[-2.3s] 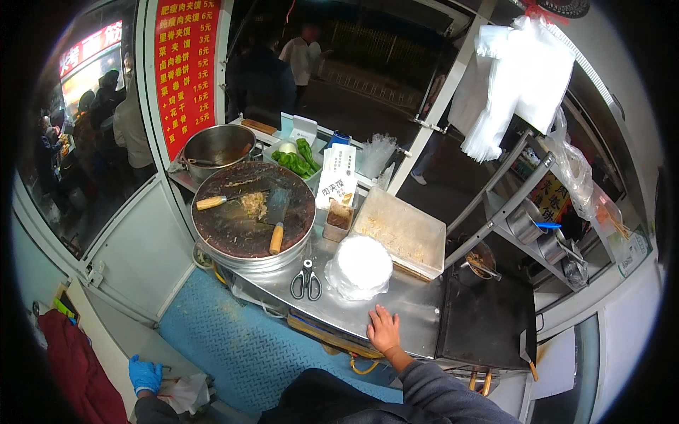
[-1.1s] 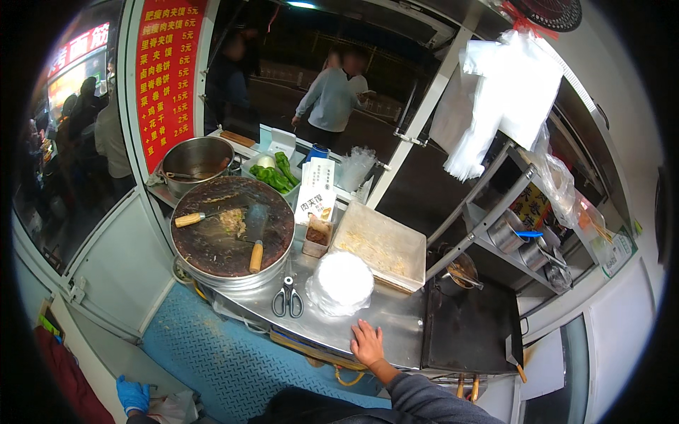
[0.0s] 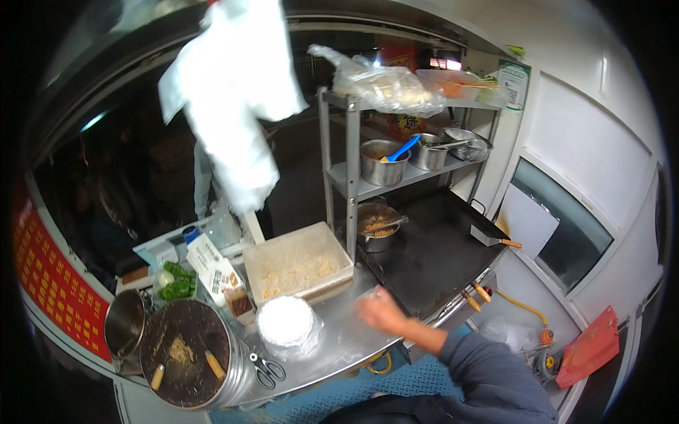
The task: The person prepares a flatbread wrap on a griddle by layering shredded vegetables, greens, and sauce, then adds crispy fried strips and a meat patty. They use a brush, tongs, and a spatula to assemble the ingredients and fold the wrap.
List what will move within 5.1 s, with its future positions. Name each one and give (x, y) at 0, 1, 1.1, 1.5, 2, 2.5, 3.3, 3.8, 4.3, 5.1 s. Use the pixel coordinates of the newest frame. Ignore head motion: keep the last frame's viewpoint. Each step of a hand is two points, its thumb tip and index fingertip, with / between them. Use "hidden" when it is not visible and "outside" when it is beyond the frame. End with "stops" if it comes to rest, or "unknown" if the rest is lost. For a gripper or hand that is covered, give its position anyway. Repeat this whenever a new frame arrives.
clear plastic bag of flatbreads: (384, 87) (405, 102) (401, 104) (408, 98) (386, 99) (383, 100) (388, 103) (382, 103) (385, 102) (324, 96)
round flatbread: hidden (400, 91) (400, 91) (393, 90) (383, 89) (385, 87) (381, 77) (381, 50) (528, 134) (441, 250)
left hand: (277, 416)/(275, 414) (367, 95)/(369, 97) (352, 105)/(355, 103) (410, 103)/(431, 82) (385, 121)/(374, 112) (385, 126)/(374, 117) (402, 94)/(385, 94) (393, 87)/(382, 84) (406, 84)/(388, 78) (416, 256)/(405, 235)
right hand: (363, 316)/(356, 307) (453, 127)/(450, 120) (452, 142)/(443, 136) (407, 93)/(404, 86) (397, 102)/(395, 98) (398, 93)/(395, 94) (380, 64)/(380, 62) (400, 21)/(401, 24) (507, 69)/(505, 66) (449, 230)/(449, 228)

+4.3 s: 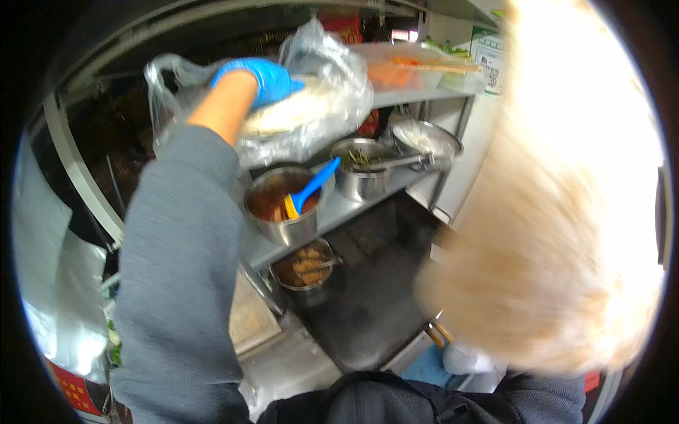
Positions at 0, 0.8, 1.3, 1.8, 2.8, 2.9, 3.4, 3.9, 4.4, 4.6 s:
clear plastic bag of flatbreads: (286, 108) (196, 121) stops
round flatbread: (552, 212) (378, 327) (376, 309) (401, 294) stops
metal tongs: (387, 162) (387, 162) (387, 162) (387, 162) (387, 146) (388, 144) (399, 150) (392, 141) (454, 145) (447, 140)
steel bowl of shredded vegetables with plastic cover: (424, 143) (424, 143) (424, 143) (424, 143) (435, 155) (435, 156) (438, 139) (431, 141) (427, 146) (429, 147)
left hand: (307, 80)/(284, 72) (352, 316)/(337, 286) (383, 331)/(370, 306) (435, 248)/(433, 225) (407, 157)/(405, 158) (406, 156)/(405, 158) (426, 171)/(421, 148) (410, 146)/(411, 143) (401, 139)/(393, 132) (401, 141)/(393, 132)
right hand: (515, 43)/(510, 36) (397, 280)/(397, 274) (390, 322)/(384, 313) (473, 187)/(469, 188) (400, 153)/(409, 151) (400, 152)/(409, 152) (409, 153)/(406, 144) (415, 151)/(408, 148) (470, 150)/(473, 150) (459, 147)/(468, 146)

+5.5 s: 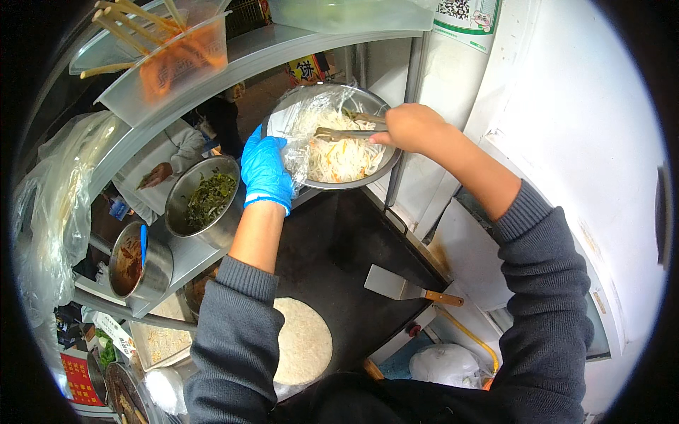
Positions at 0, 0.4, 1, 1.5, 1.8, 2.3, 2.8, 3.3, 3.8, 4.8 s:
metal tongs: (358, 128) (358, 131) (382, 117) (379, 307) (378, 312) (390, 318) (365, 130) (362, 114) (416, 223) (363, 127)
clump of white shredded vegetables: hidden (325, 133) (336, 116) (346, 309) (350, 307) stops
left hand: (279, 141)/(274, 122) (276, 138)/(275, 129) (290, 340)/(279, 309) (294, 350)/(282, 328) (293, 355)/(278, 333) (294, 345)/(276, 325) unknown
right hand: (372, 146)/(399, 134) (382, 141)/(406, 137) (420, 136)/(450, 145) (393, 323)/(412, 313) (395, 332)/(409, 322) (410, 328)/(423, 320) (388, 143)/(417, 128) (389, 128)/(418, 132) (453, 258)/(471, 255) (386, 137)/(409, 125)

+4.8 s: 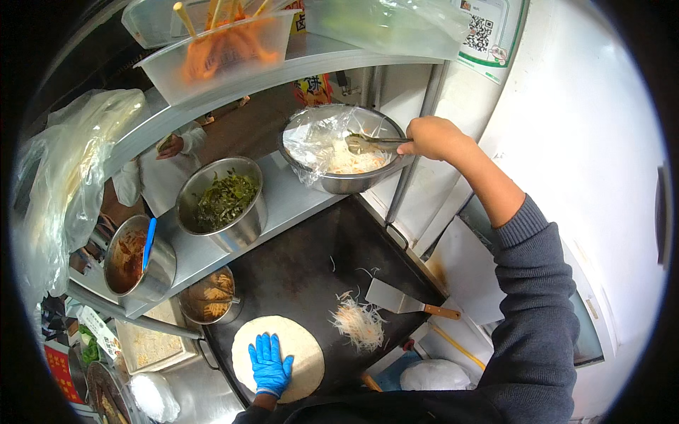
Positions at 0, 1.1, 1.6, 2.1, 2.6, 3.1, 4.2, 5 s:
metal tongs: (379, 143) (382, 337) (392, 323) (390, 318) (284, 232) (302, 230) (318, 251) (329, 274)
steel pot of greens: (223, 201) (223, 201) (223, 201) (223, 201) (229, 218) (244, 236) (264, 266) (275, 275)
left hand: (292, 359)/(274, 337) (292, 355)/(274, 334) (293, 355)/(275, 334) (224, 255)/(189, 224) (234, 267)/(214, 256) (248, 291)/(227, 275) (259, 317)/(247, 303) (272, 325)/(261, 312)
right hand: (401, 154)/(422, 145) (394, 346)/(410, 342) (401, 344)/(417, 338) (407, 338)/(417, 328) (326, 252)/(352, 221) (343, 252)/(361, 229) (376, 277)/(392, 257) (372, 289)/(392, 271)

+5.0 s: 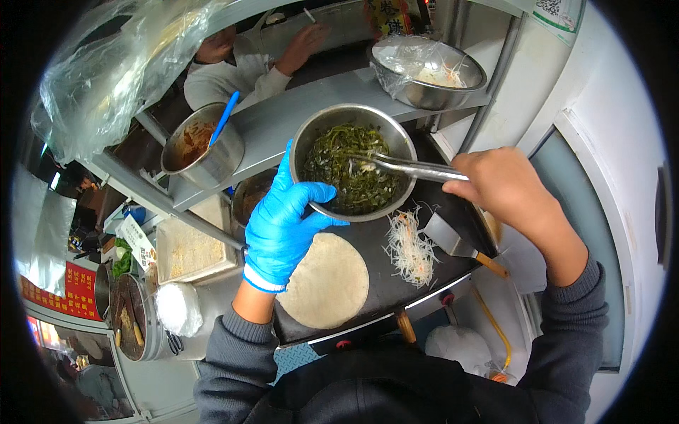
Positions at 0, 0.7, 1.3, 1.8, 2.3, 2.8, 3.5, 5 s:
metal tongs: (408, 167) (419, 149) (428, 143) (487, 107) (499, 161) (407, 140) (383, 94) (443, 248)
steel pot of greens: (352, 163) (358, 163) (360, 163) (376, 174) (404, 194) (343, 187) (321, 163) (306, 105)
clump of dark green strips: hidden hidden (372, 133) (419, 95) (440, 146) (347, 142) (325, 93) (417, 239)
left hand: (338, 214)/(333, 192) (342, 212)/(338, 191) (343, 213)/(338, 192) (360, 224)/(355, 201) (383, 242)/(381, 221) (325, 235)/(316, 216) (307, 206)/(292, 188) (296, 118)/(283, 111)
right hand: (449, 190)/(469, 177) (468, 177)/(482, 169) (477, 172)/(493, 166) (545, 165)/(552, 168) (547, 214)/(555, 212) (461, 172)/(472, 191) (435, 123)/(436, 143) (452, 274)/(466, 270)

